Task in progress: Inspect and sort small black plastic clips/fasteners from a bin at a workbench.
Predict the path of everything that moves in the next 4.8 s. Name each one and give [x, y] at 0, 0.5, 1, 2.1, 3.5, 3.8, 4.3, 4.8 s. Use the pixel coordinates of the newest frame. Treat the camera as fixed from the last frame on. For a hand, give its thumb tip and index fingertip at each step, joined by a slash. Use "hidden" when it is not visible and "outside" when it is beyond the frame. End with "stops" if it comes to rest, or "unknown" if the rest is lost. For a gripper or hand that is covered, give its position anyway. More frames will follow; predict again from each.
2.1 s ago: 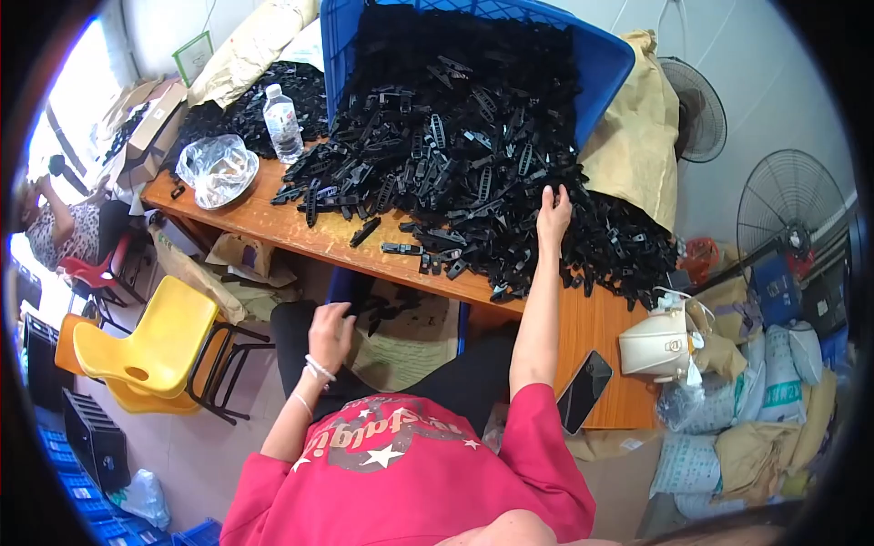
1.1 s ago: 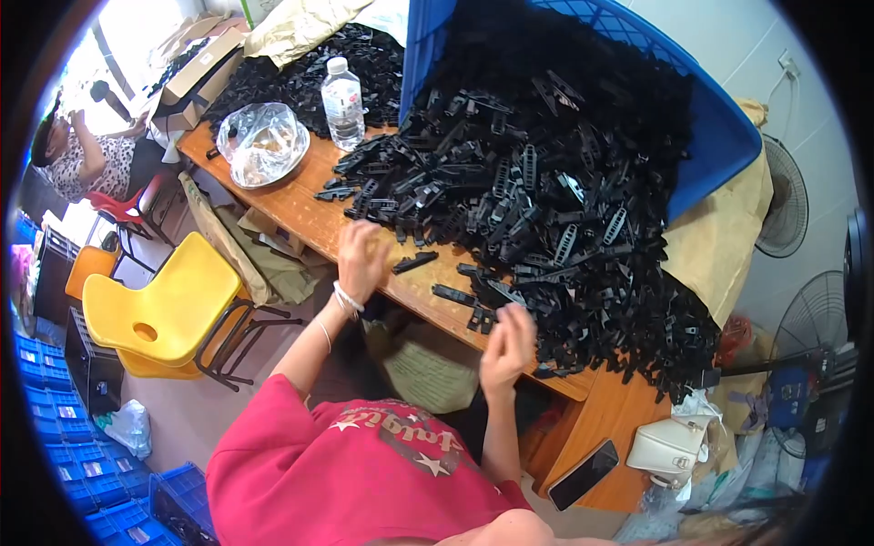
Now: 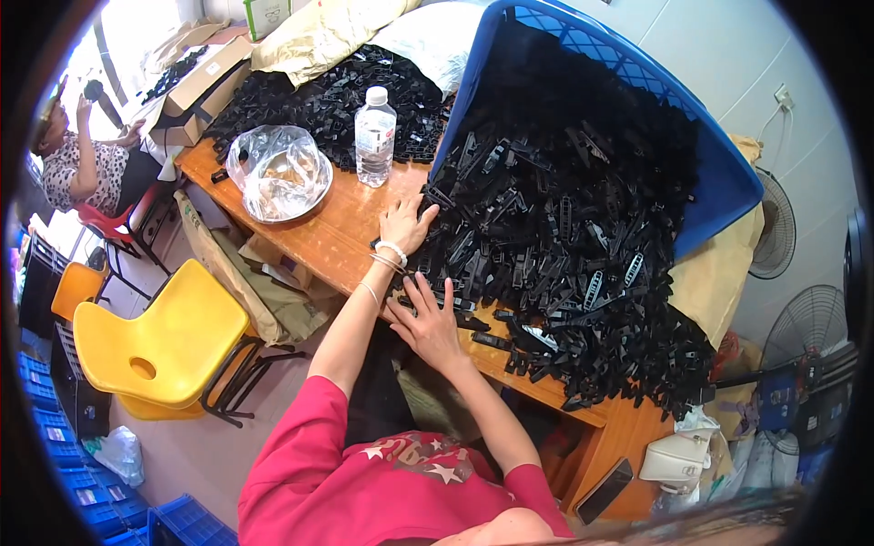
heap of black plastic clips: [546, 232] [541, 223] [530, 237] [537, 252] [541, 264] stops
long black plastic clip: [472, 324] [472, 324] [472, 324] [472, 324] [480, 341] [484, 354] [490, 367] [499, 368]
left hand: [435, 209]/[419, 197] [436, 160]/[424, 160] [419, 185]/[429, 176] [408, 273]/[397, 235] [478, 361]/[475, 353] [471, 362]/[481, 352] [479, 364]/[484, 350] [485, 368]/[491, 357]
right hand: [394, 326]/[391, 301] [409, 327]/[402, 303] [405, 327]/[400, 301] [404, 319]/[413, 291] [508, 382]/[521, 371] [505, 378]/[518, 367] [517, 387]/[529, 377] [512, 388]/[522, 375]

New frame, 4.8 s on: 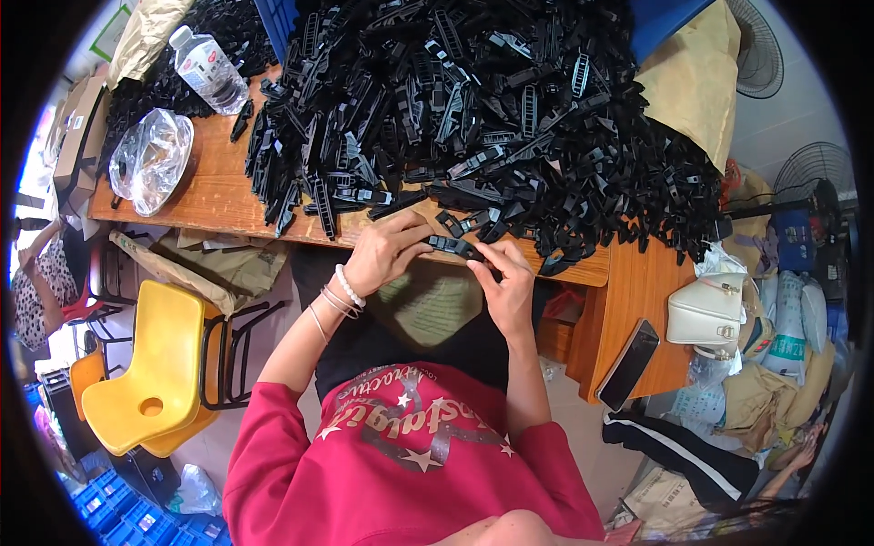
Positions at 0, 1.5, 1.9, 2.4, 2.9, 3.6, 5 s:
long black plastic clip: [397, 203] hidden hidden [419, 209] [433, 238] [441, 249] hidden
small black plastic cap: hidden hidden hidden hidden [494, 227] [466, 250] hidden
left hand: [427, 250]/[430, 235] [441, 201]/[449, 184] [434, 202]/[444, 183] [419, 225]/[419, 201] [424, 251]/[427, 231] [422, 253]/[427, 236] [394, 225]/[398, 200]
right hand: [471, 264]/[479, 243] [616, 370]/[621, 285] unknown

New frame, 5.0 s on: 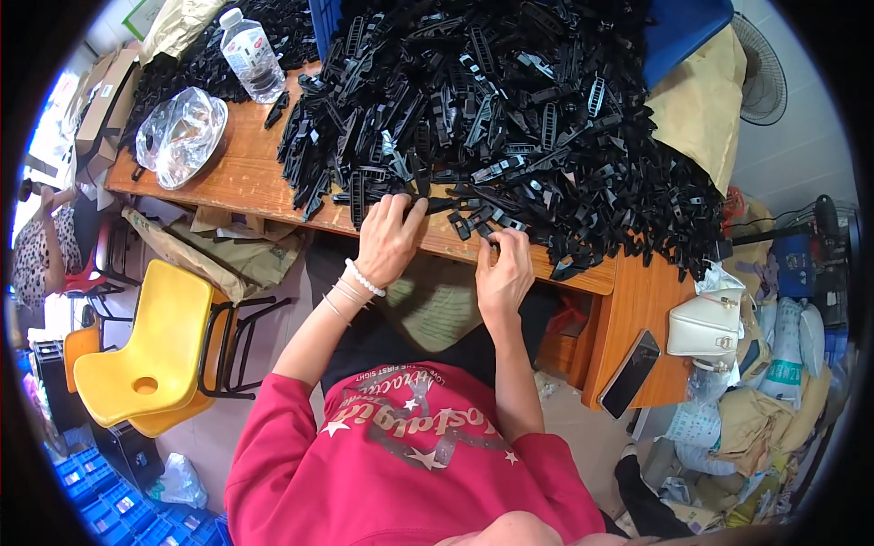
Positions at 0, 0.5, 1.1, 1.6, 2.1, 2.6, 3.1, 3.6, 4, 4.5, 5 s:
long black plastic clip: [358, 198] [354, 200] [433, 230] [447, 244] [447, 258] hidden hidden hidden hidden hidden hidden
small black plastic cap: [488, 235] [474, 241] [486, 247] [472, 249] hidden hidden hidden hidden hidden hidden hidden
long black plastic clip: [440, 205] [440, 205] [440, 205] [440, 205] [440, 205] [436, 219] [439, 229] [460, 246] [463, 245] [455, 243] hidden
small black plastic cap: hidden hidden [462, 222] [462, 222] [462, 222] [471, 234] [473, 242] [490, 248] [481, 256] [463, 247] hidden
long black plastic clip: hidden hidden hidden hidden hidden hidden [387, 217] [387, 217] [387, 217] [387, 217] [411, 232]
small black plastic cap: hidden hidden hidden hidden hidden [473, 220] [473, 220] [473, 220] [473, 220] [473, 220] [492, 231]
left hand: [415, 223]/[422, 199] [367, 203]/[348, 185] [424, 241]/[421, 228] [429, 251]/[430, 235] [431, 249]/[431, 227] [417, 239]/[420, 222] [426, 261]/[445, 241] [448, 249]/[456, 225] [448, 245]/[452, 227] [438, 248]/[452, 227] [398, 241]/[406, 224]
right hand: [486, 239]/[495, 232] [470, 249]/[483, 235] [484, 258]/[491, 243] [476, 261]/[480, 245] [464, 255]/[468, 240] [470, 248]/[477, 238] [477, 248]/[482, 229] [485, 258]/[494, 238] [476, 267]/[487, 250] [473, 250]/[478, 236] [488, 243]/[497, 233]

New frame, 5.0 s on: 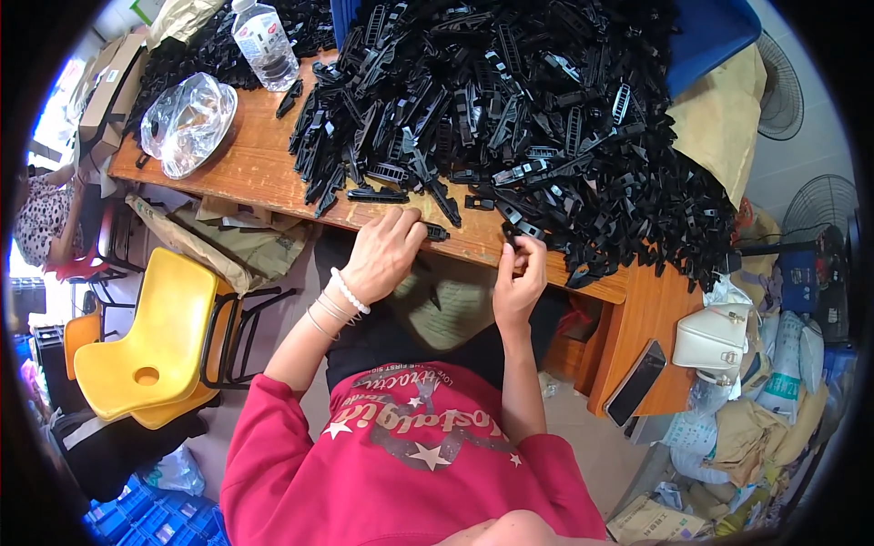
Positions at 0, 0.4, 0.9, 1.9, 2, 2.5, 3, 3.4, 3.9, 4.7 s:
long black plastic clip: [427, 232] [457, 245] [451, 243] hidden hidden hidden hidden hidden hidden hidden
small black plastic cap: [511, 235] [489, 238] [465, 244] hidden hidden hidden hidden hidden hidden hidden
long black plastic clip: [445, 203] [445, 203] [445, 203] [458, 243] [462, 242] [455, 240] hidden hidden hidden hidden
small black plastic cap: hidden hidden hidden [485, 236] [480, 243] [465, 243] hidden hidden hidden hidden
long black plastic clip: [378, 195] [378, 195] [378, 195] [378, 195] [378, 195] [378, 195] [378, 195] [378, 195] [378, 195] [418, 235]
small black plastic cap: hidden hidden hidden hidden hidden hidden hidden [547, 253] [534, 273] [483, 239]
left hand: [413, 240]/[422, 223] [440, 248]/[442, 229] [443, 252]/[448, 232] [443, 245]/[446, 228] [442, 244]/[445, 229] [443, 249]/[449, 232] [544, 305]/[564, 285] [521, 263]/[542, 246] [478, 256]/[493, 241] [429, 258]/[430, 236]
right hand: [504, 246]/[514, 236] [490, 250]/[492, 230] [471, 253]/[472, 236] [483, 245]/[486, 225] [480, 251]/[484, 232] [468, 250]/[468, 233] [579, 293]/[588, 279] [541, 265]/[552, 248] [522, 274]/[535, 261] [480, 246]/[489, 230]

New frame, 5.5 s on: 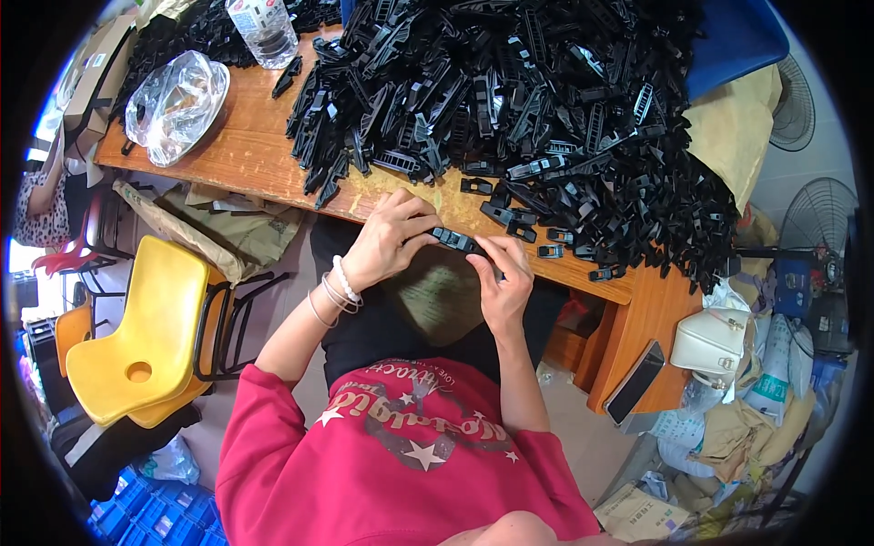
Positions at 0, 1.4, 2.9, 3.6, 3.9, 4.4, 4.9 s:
long black plastic clip: hidden hidden [448, 221] [447, 220] [448, 224] [440, 244] hidden
small black plastic cap: hidden hidden [477, 222] [475, 231] [468, 232] [456, 251] hidden
left hand: [432, 245]/[437, 227] [429, 238]/[438, 221] [442, 224]/[454, 211] [425, 220]/[429, 203] [426, 224]/[429, 207] [405, 225]/[397, 194] [338, 201]/[332, 187]
right hand: [465, 257]/[475, 239] [475, 251]/[480, 232] [481, 246]/[474, 219] [475, 244]/[482, 226] [469, 243]/[476, 227] [465, 256]/[467, 239] [501, 220]/[508, 213]

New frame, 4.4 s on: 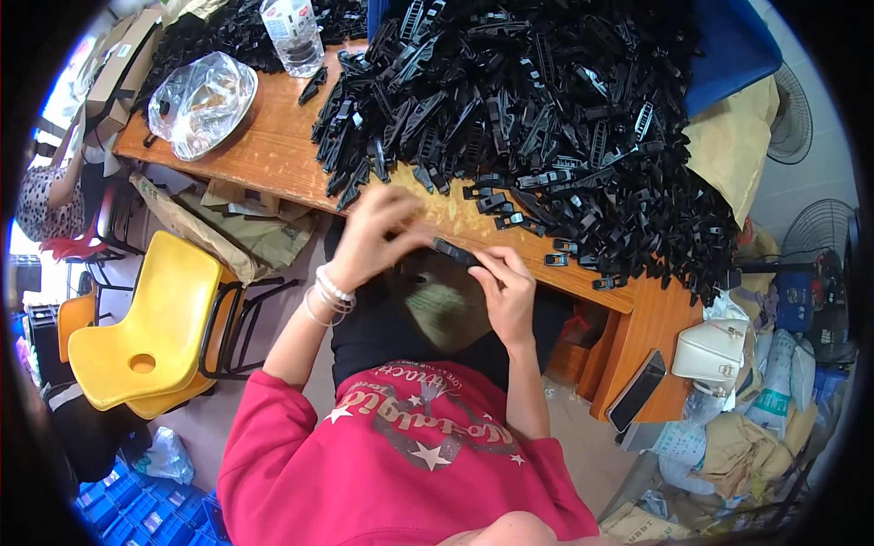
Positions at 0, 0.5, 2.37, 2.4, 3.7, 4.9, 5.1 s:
long black plastic clip: hidden hidden hidden hidden [458, 124] [447, 226] hidden
small black plastic cap: hidden hidden hidden hidden [504, 212] [459, 228] hidden
left hand: [421, 231]/[414, 201] [357, 206]/[353, 192] [521, 210]/[529, 200] [521, 210]/[530, 200] [458, 152]/[450, 135] [436, 235]/[438, 219] [441, 231]/[447, 209]
right hand: [475, 263]/[478, 247] [510, 231]/[516, 223] [491, 237]/[501, 230] [491, 238]/[503, 230] [512, 222]/[513, 207] [464, 238]/[464, 220] [471, 228]/[473, 214]

